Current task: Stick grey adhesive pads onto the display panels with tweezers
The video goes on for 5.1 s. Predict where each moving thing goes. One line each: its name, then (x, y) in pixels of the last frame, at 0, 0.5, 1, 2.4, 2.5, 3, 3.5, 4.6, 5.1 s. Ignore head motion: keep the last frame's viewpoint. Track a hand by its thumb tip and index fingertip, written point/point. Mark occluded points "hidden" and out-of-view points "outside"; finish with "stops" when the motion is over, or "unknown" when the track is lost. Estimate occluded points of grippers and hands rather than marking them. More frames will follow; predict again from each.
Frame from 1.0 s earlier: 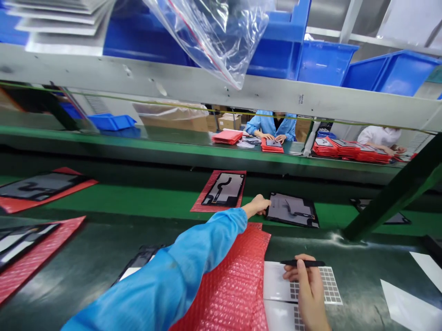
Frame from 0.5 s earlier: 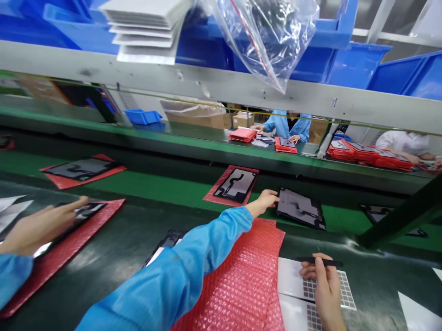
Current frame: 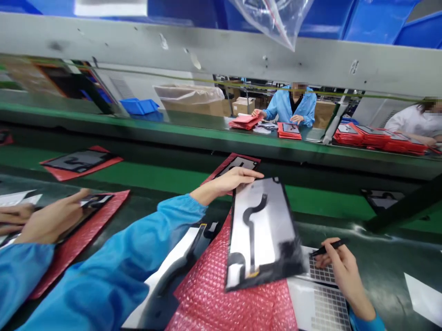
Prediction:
black tweezers: (327, 248) (330, 246) (327, 246) (329, 246) (328, 246) (295, 248) (292, 248) (312, 248) (343, 312)
display panel with flex cable: (262, 233) (233, 277) (235, 282) (239, 269) stops
display panel with flex cable: (236, 167) (236, 167) (236, 167) (215, 173) (215, 173) (206, 176) stops
red bubble-wrap sleeve: (230, 170) (230, 170) (230, 170) (211, 175) (210, 175) (147, 168) stops
left hand: (260, 181)/(262, 180) (251, 228)/(256, 222) (248, 229)/(254, 222) (215, 195)/(206, 191) (219, 199)/(212, 193) (259, 291)/(260, 279) (269, 303)/(270, 274) (264, 304)/(270, 265) (264, 292)/(269, 259)
right hand: (327, 243)/(324, 245) (324, 240)/(325, 245) (324, 239)/(326, 245) (325, 240)/(325, 246) (326, 240)/(326, 246) (293, 244)/(291, 251) (289, 245)/(287, 251) (309, 247)/(306, 250) (338, 309)/(334, 314)

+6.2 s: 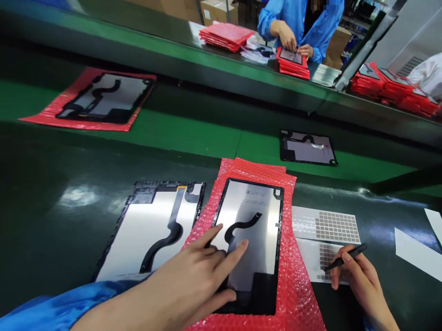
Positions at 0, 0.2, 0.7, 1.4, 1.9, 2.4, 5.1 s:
black tweezers: (345, 258) (342, 239) (247, 195) (246, 195) (248, 194) (247, 192) (334, 213)
display panel with flex cable: (308, 148) (308, 148) (308, 148) (308, 148) (308, 148) (308, 148) (197, 105)
left hand: (235, 281)/(248, 246) (245, 293)/(252, 250) (243, 275)/(249, 247) (245, 260)/(251, 236) (238, 266)/(246, 240) (242, 291)/(244, 238) (180, 66)/(166, 73)
right hand: (344, 252)/(339, 261) (339, 234)/(333, 240) (234, 192)/(242, 199) (233, 191)/(243, 198) (234, 191)/(243, 198) (236, 186)/(243, 194) (336, 208)/(326, 212)

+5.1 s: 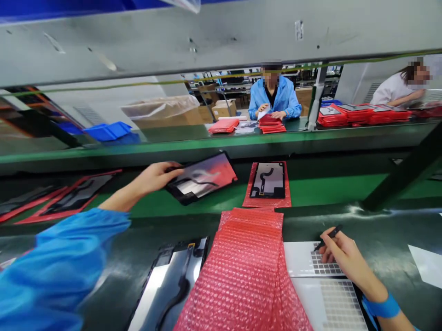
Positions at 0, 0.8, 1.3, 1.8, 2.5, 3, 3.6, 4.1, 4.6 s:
black tweezers: (327, 239) (328, 238) (312, 235) (287, 237) (287, 238) (294, 232) (358, 312) (356, 312) (354, 308)
display panel with flex cable: (202, 177) (243, 279) (243, 277) stops
left hand: (188, 162)/(181, 167) (216, 285)/(217, 272) (225, 277)/(233, 260) outside/(276, 273) outside/(274, 266) outside/(273, 261) outside/(270, 258) (261, 313)/(265, 271) (214, 267)/(214, 246)
right hand: (324, 233)/(323, 240) (322, 234)/(323, 240) (308, 231)/(308, 236) (285, 232)/(285, 238) (283, 234)/(283, 241) (290, 230)/(290, 235) (349, 308)/(347, 318) (345, 310)/(345, 322) (346, 303)/(348, 316)

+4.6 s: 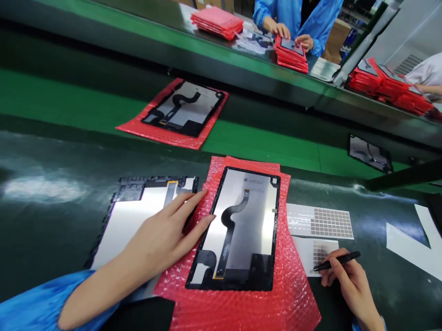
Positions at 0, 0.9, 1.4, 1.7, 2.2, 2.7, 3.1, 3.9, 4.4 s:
black tweezers: (336, 262) (344, 246) (244, 184) (244, 184) (242, 184) (244, 184) (244, 185) (262, 181) (330, 204)
display panel with flex cable: (238, 227) (238, 227) (238, 227) (238, 227) (238, 227) (238, 227) (238, 227) (238, 227) (245, 235)
red bubble-wrap sleeve: (233, 241) (233, 241) (233, 241) (233, 241) (233, 241) (233, 241) (233, 241) (233, 236) (233, 259)
left hand: (210, 214)/(206, 191) (205, 219)/(211, 202) (217, 237)/(214, 199) (218, 240)/(217, 200) (216, 241)/(219, 200) (213, 240)/(219, 201) (213, 241)/(220, 200) (205, 214)/(200, 219) (226, 211)/(215, 193)
right hand: (331, 258)/(327, 265) (345, 241)/(339, 247) (232, 180)/(242, 187) (233, 180)/(241, 187) (231, 180)/(240, 187) (232, 180)/(240, 187) (232, 182)/(237, 189) (254, 175)/(257, 182) (329, 198)/(323, 198)

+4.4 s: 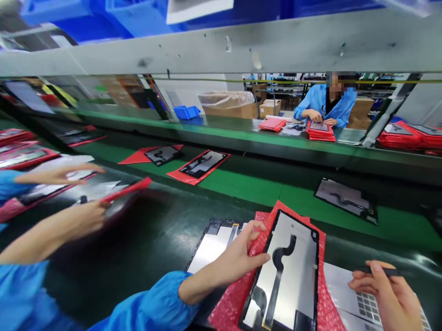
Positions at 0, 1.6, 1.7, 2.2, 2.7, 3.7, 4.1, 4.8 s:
black tweezers: (376, 271) (350, 297) (351, 299) (355, 304) (359, 312) (388, 287) (386, 285) (389, 283)
display panel with flex cable: (285, 274) (230, 179) stops
display panel with flex cable: (345, 199) (345, 199) (345, 199) (312, 192) (305, 179) (288, 299) (284, 296) (284, 296)
red bubble-wrap sleeve: (280, 274) (222, 181) stops
left hand: (271, 252)/(263, 237) (255, 268)/(259, 240) (254, 272)/(259, 245) (293, 181)/(288, 179) (288, 161)/(286, 162) (290, 266)/(293, 257) outside/(316, 297) outside/(316, 303)
right hand: (370, 261)/(368, 264) (338, 290)/(337, 280) unknown

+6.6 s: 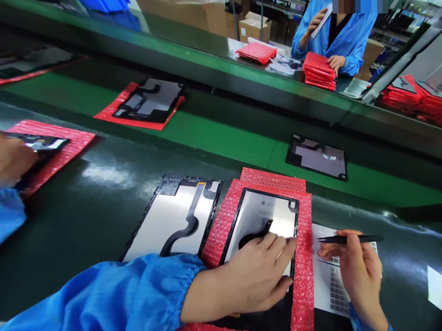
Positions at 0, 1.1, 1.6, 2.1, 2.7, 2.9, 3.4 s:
black tweezers: (350, 239) (364, 274) (363, 268) (365, 262) (268, 211) stops
left hand: (290, 280)/(294, 242) (284, 275)/(292, 241) (284, 275)/(291, 240) (251, 309)/(263, 270) (266, 273)/(269, 257) (268, 273)/(270, 259) (263, 271)/(264, 264)
right hand: (350, 235)/(340, 233) (354, 272)/(349, 269) (354, 267)/(348, 266) (363, 255)/(356, 260) (255, 204)/(261, 214) stops

